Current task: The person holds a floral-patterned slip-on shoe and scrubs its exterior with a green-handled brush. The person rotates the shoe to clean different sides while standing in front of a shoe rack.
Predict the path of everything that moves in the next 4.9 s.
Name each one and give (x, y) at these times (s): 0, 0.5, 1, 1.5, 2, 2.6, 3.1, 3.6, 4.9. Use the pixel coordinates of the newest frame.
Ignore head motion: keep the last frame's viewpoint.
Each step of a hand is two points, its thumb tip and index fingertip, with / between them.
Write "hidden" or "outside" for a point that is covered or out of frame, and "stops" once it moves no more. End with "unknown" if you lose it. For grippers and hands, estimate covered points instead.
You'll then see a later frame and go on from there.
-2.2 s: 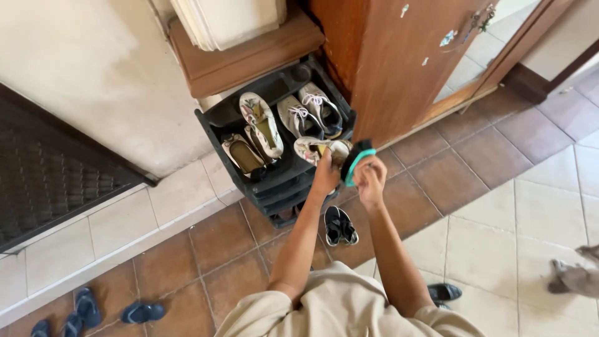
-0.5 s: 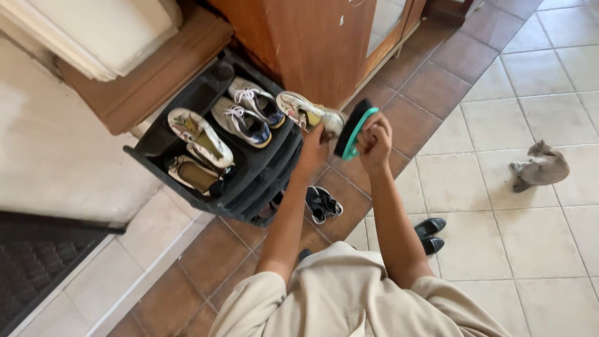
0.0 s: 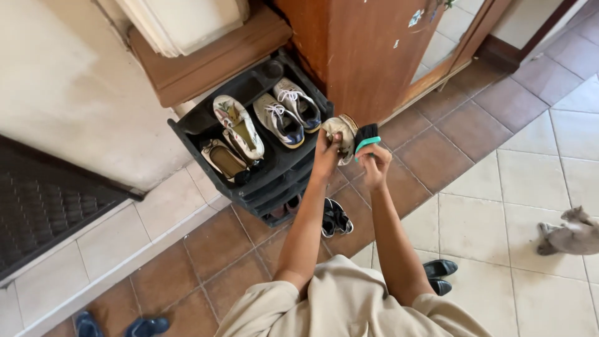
floral slip-on shoe: (339, 136) (308, 133) (293, 139) (284, 145) (285, 152) (282, 152) (284, 157) (287, 149) (299, 119)
green-handled scrub brush: (367, 140) (327, 157) (313, 172) (310, 172) (313, 163) (314, 165) (309, 181) (317, 159) (346, 142)
left hand: (339, 132)/(334, 122) (309, 133)/(304, 124) (291, 138)/(284, 127) (281, 144)/(275, 133) (283, 150)/(276, 138) (271, 157)/(267, 149) (275, 159)/(270, 150) (286, 152)/(281, 143) (318, 146)/(324, 143)
right hand: (361, 154)/(354, 156) (328, 164)/(324, 169) (315, 173)/(313, 177) (311, 173)/(308, 177) (326, 158)/(325, 159) (331, 154)/(332, 153) (324, 169)/(326, 166) (336, 149)/(338, 149) (359, 134)/(359, 136)

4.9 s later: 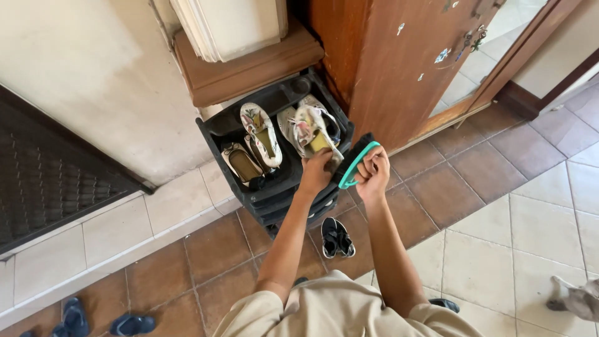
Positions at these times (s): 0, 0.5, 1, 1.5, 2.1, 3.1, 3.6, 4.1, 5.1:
floral slip-on shoe: (315, 134) (336, 135) (340, 136) (359, 144) (373, 161) (327, 138) (310, 152) (298, 151) (312, 153)
green-handled scrub brush: (357, 161) (357, 166) (356, 178) (371, 180) (388, 174) (342, 154) (324, 178) (315, 187) (332, 175)
left hand: (330, 162)/(336, 159) (326, 162)/(339, 159) (335, 164)/(349, 160) (360, 158)/(367, 148) (371, 171)/(376, 157) (319, 133)/(317, 128) (299, 152)/(298, 147) (286, 151)/(280, 143) (293, 152)/(303, 154)
right hand: (371, 155)/(370, 157) (375, 154)/(373, 155) (375, 168)/(371, 170) (372, 185)/(368, 186) (385, 185)/(378, 185) (341, 159)/(335, 161) (324, 180)/(320, 184) (316, 188)/(310, 193) (349, 172)/(352, 173)

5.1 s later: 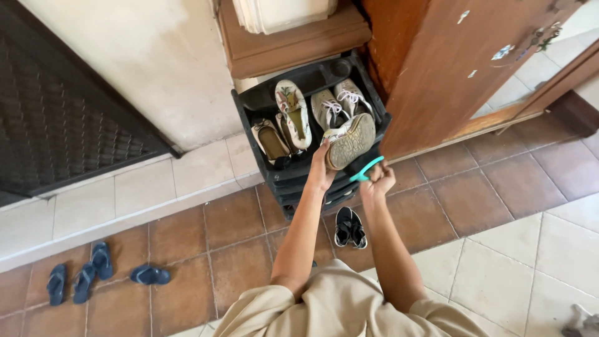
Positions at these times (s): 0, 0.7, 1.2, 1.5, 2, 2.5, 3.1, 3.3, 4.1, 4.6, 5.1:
floral slip-on shoe: (350, 141) (358, 129) (377, 126) (364, 124) (327, 111) (276, 105) (270, 111) (275, 108) (290, 116) (326, 153) (340, 158)
floral slip-on shoe: (293, 113) (293, 113) (293, 113) (293, 113) (293, 113) (300, 110) (308, 110) (311, 106) (325, 104) (346, 131) (356, 139)
green-handled scrub brush: (364, 167) (371, 174) (384, 164) (378, 158) (352, 134) (322, 126) (327, 129) (325, 129) (332, 137) (377, 161) (392, 173)
left hand: (330, 138)/(341, 141) (356, 142)/(357, 150) (370, 166)/(371, 163) (353, 166)/(358, 159) (330, 157)/(335, 151) (295, 137)/(296, 123) (291, 136)/(291, 121) (301, 145)/(300, 120) (327, 112)/(320, 122) (357, 143)/(355, 145) (364, 143)/(363, 152)
right hand: (383, 165)/(386, 167) (394, 174)/(395, 174) (407, 162)/(409, 161) (398, 149)/(398, 147) (325, 163)/(327, 132) (295, 149)/(292, 109) (307, 137)/(304, 134) (304, 141)/(302, 134) (329, 127)/(338, 121) (376, 147)/(387, 142) (397, 163)/(408, 159)

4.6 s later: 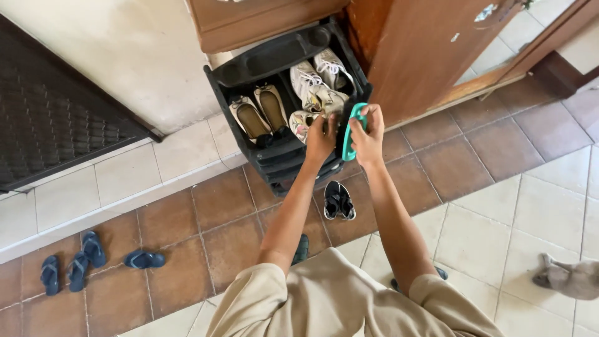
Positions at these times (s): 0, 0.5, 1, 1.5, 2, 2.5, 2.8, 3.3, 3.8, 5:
floral slip-on shoe: (303, 125) (315, 131) (301, 109) (308, 104) (340, 145) (347, 196) (350, 213) (366, 210) (376, 206) (334, 182)
floral slip-on shoe: (326, 101) (337, 109) (332, 92) (336, 82) (360, 113) (367, 164) (366, 180) (389, 180) (398, 173) (355, 147)
green-handled scrub brush: (352, 132) (367, 143) (352, 147) (369, 129) (405, 148) (413, 175) (421, 205) (431, 209) (440, 203) (418, 167)
left hand: (333, 113)/(333, 115) (339, 114)/(339, 123) (340, 106)/(335, 102) (352, 97)/(343, 94) (383, 122)/(372, 126) (392, 170)/(384, 172) (389, 185)/(379, 185) (412, 184)/(400, 186) (421, 178)/(406, 177) (384, 153)/(371, 150)
right hand: (351, 117)/(361, 111) (372, 132)/(383, 128) (354, 135)/(363, 131) (367, 118)/(378, 113) (403, 133)/(414, 128) (412, 160)/(426, 155) (416, 194)/(429, 187) (428, 201)/(441, 193) (438, 194)/(449, 186) (414, 151)/(429, 148)

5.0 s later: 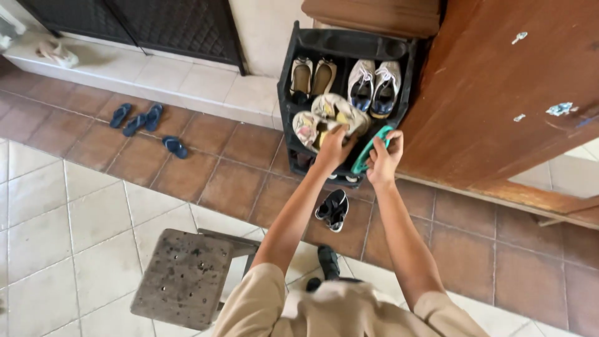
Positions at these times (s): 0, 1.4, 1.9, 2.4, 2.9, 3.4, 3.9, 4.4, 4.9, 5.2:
floral slip-on shoe: (311, 131) (349, 77) (382, 96) (389, 105) (381, 97) (375, 87) (356, 93) (364, 87) (376, 98) (386, 127)
floral slip-on shoe: (341, 113) (369, 83) (395, 104) (404, 115) (393, 103) (392, 96) (384, 96) (396, 91) (406, 92) (414, 120)
green-handled scrub brush: (371, 150) (350, 143) (375, 160) (377, 166) (372, 157) (380, 146) (379, 129) (385, 126) (399, 138) (416, 147)
left hand: (361, 136)/(353, 128) (363, 98)/(360, 98) (383, 121)/(385, 120) (393, 134)/(392, 133) (388, 108)/(387, 118) (388, 119)/(388, 117) (379, 126)/(373, 120) (382, 132)/(382, 125) (403, 113)/(406, 115) (413, 127)/(403, 140)
right hand: (376, 136)/(387, 138) (369, 140)/(372, 144) (393, 160)/(394, 169) (395, 165)/(395, 173) (390, 155)/(390, 163) (398, 147)/(399, 154) (392, 125)/(396, 132) (393, 117)/(400, 119) (401, 132)/(405, 134) (418, 141)/(420, 143)

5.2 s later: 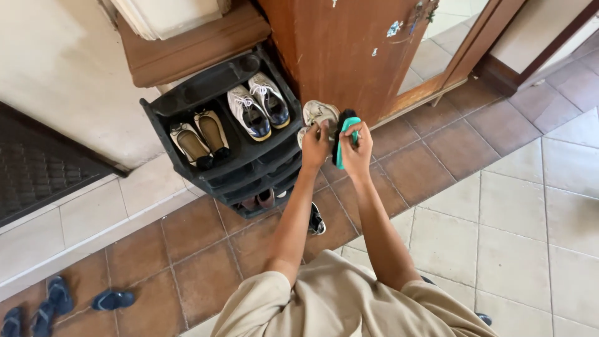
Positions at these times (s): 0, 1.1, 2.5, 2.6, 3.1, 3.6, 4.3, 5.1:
floral slip-on shoe: (305, 137) (337, 150) (347, 152) (353, 159) (342, 174) (344, 178) (345, 200) (368, 231)
floral slip-on shoe: (321, 115) (363, 137) (376, 145) (382, 148) (371, 163) (380, 180) (378, 197) (402, 221)
green-handled scrub brush: (345, 139) (369, 183) (380, 192) (395, 187) (403, 203) (405, 218) (417, 249) (446, 280)
left hand: (325, 121)/(326, 136) (366, 148)/(358, 164) (381, 163)/(373, 174) (387, 168)/(377, 180) (386, 182)/(376, 190) (380, 219)/(363, 218) (386, 238)/(373, 237) (421, 250)/(405, 253)
right hand: (342, 132)/(346, 134) (365, 182)/(368, 180) (379, 188)/(384, 187) (394, 184)/(399, 184) (410, 193)/(420, 195) (418, 205)/(428, 208) (429, 235)/(440, 238) (449, 266)/(463, 264)

